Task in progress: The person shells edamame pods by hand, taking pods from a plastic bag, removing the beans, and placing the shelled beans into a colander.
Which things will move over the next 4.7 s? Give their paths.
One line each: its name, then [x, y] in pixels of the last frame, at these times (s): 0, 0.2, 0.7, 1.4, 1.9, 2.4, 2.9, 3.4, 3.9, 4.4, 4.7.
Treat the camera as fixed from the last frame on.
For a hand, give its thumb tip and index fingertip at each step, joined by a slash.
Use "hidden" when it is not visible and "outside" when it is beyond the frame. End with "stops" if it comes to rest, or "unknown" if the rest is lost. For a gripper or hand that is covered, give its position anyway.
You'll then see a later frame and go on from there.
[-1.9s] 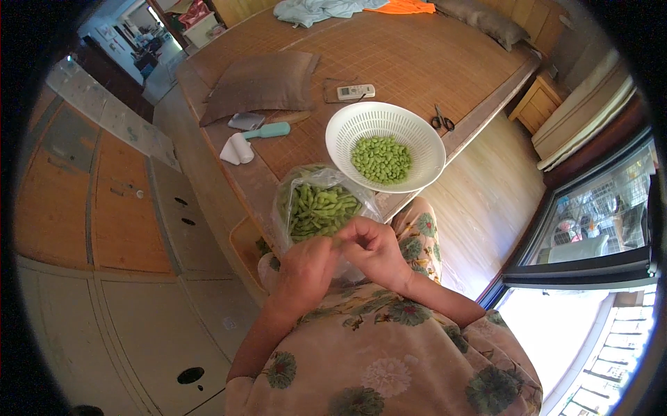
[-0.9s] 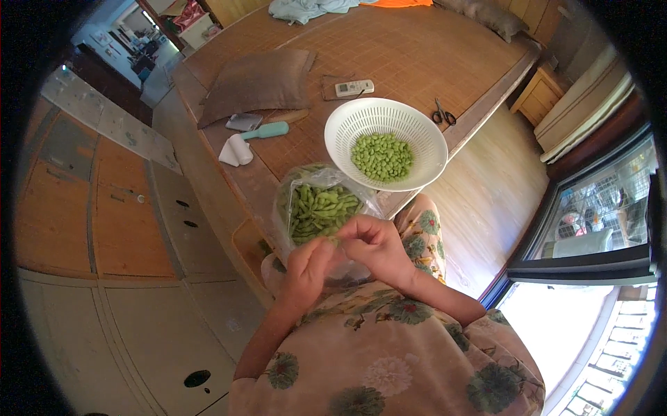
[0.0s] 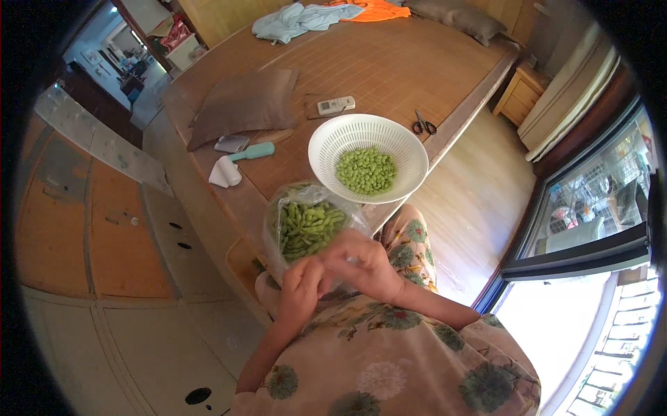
green edamame pod: [328, 246] [330, 244] [338, 248] [342, 250] [342, 253] [344, 255] [343, 258] [344, 256] [339, 257] [339, 253] [336, 250]
left hand: [318, 260]/[327, 275] [327, 250]/[332, 260] [342, 259]/[328, 253] [342, 260]/[329, 256] [337, 263]/[328, 254] [339, 263]/[330, 255] [346, 273]/[337, 267] [340, 273]/[333, 261] [332, 273]/[334, 266] [327, 266]/[338, 263] [328, 262]/[332, 261]
right hand: [330, 260]/[331, 256] [361, 202]/[361, 199] [370, 259]/[362, 239] [347, 297]/[327, 284] [346, 305]/[325, 296] [347, 300]/[330, 280] [348, 273]/[342, 263] [350, 265]/[345, 257] [347, 264]/[341, 263] [347, 259]/[343, 256] [349, 259]/[353, 247]

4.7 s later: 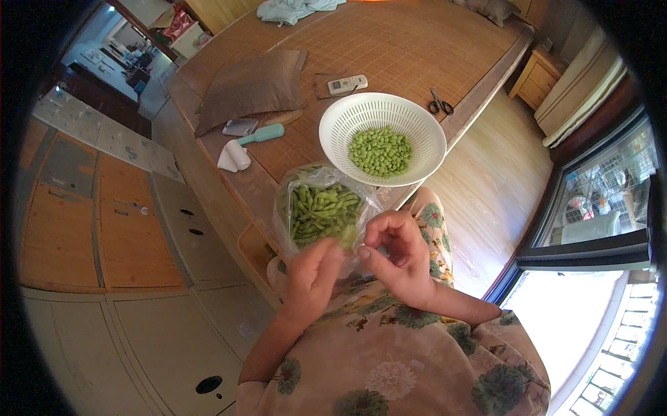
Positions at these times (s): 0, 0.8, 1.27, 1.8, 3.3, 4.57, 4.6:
green edamame pod: [348, 238] [349, 241] [336, 229] [353, 225] [364, 239] [356, 235] [353, 235]
left hand: [339, 251]/[344, 249] [342, 256]/[347, 244] [324, 242]/[348, 236] [342, 253]/[352, 247] [344, 254]/[346, 269] stops
right hand: [362, 248]/[365, 235] [361, 253]/[362, 241] [402, 168]/[401, 153] [359, 228]/[348, 228] [359, 257]/[348, 248] [357, 250]/[345, 243] [355, 248]/[343, 237]

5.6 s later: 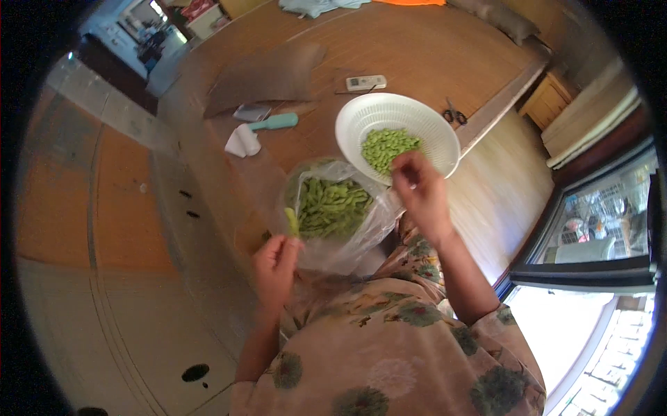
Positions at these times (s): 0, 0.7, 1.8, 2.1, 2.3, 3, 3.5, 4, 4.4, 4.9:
left hand: [294, 242]/[299, 251] [258, 244]/[256, 239] [341, 249]/[349, 249] [349, 256]/[356, 250] [347, 255]/[350, 249] [347, 255]/[344, 244] [350, 255]/[343, 249] [348, 253]/[346, 246] [344, 246]/[352, 245] [345, 243]/[349, 240]
right hand: [398, 178]/[399, 166] [370, 223]/[367, 219] [361, 237]/[351, 227] [360, 237]/[348, 234] [362, 241]/[351, 234] [362, 247]/[355, 240] [362, 247]/[358, 244] [362, 244]/[358, 241] [365, 242]/[359, 236] [364, 244]/[360, 230]

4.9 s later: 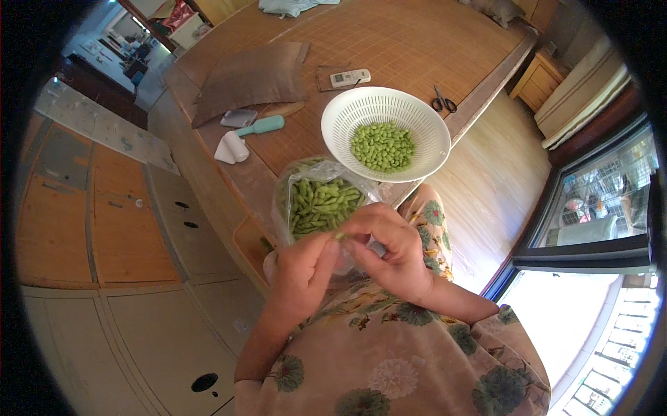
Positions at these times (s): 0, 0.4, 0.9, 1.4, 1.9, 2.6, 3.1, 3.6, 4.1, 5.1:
green edamame pod: [339, 235] [339, 241] [343, 238] [341, 233] [343, 234] [345, 234] [339, 234] [345, 233] [350, 224] [347, 218]
right hand: [353, 246]/[347, 231] [353, 249]/[340, 232] [361, 225]/[347, 219] [390, 177]/[384, 167] [353, 227]/[349, 228] [352, 248]/[337, 230] [351, 245]/[355, 230] [354, 242]/[354, 228] [395, 164]/[394, 154] [350, 238]/[336, 230]

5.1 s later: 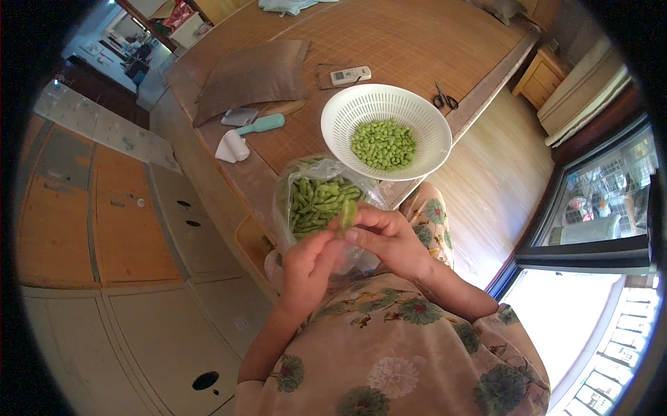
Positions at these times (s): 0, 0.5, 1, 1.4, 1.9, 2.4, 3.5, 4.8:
green edamame pod: [346, 217] [353, 220] [349, 220] [342, 217] [339, 232] [340, 229] hidden hidden
left hand: [336, 242]/[341, 240] [338, 243]/[343, 234] [328, 235]/[341, 251] [332, 238]/[344, 250] [331, 238]/[333, 250] [336, 235]/[335, 246] [255, 249]/[254, 249] [320, 233]/[334, 230]
right hand: [348, 238]/[334, 230] [352, 237]/[338, 232] [350, 235]/[336, 229] [350, 233]/[347, 215] [348, 249]/[348, 231] [351, 244]/[351, 227] [379, 208]/[380, 204] [341, 235]/[331, 225]

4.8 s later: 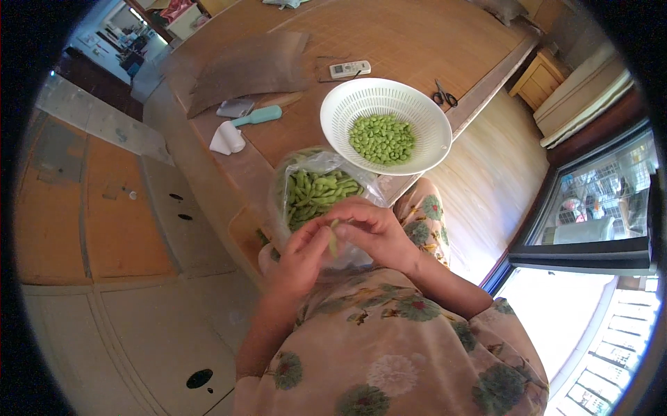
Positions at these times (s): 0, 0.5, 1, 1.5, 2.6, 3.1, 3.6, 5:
green edamame pod: [332, 238] [343, 231] [343, 232] [343, 230] [342, 226] [341, 226] [338, 227] [325, 226]
left hand: [319, 226]/[333, 224] [336, 241]/[347, 224] [339, 243]/[343, 232] [338, 241]/[334, 231] [339, 237]/[338, 231] [334, 231]/[339, 237] [336, 235]/[333, 240] [321, 236]/[334, 241]
right hand: [341, 228]/[331, 218] [354, 235]/[340, 231] [353, 239]/[345, 230] [353, 236]/[347, 232] [355, 232]/[349, 230] [354, 232]/[350, 230] [350, 241]/[346, 224] [396, 159]/[392, 151]

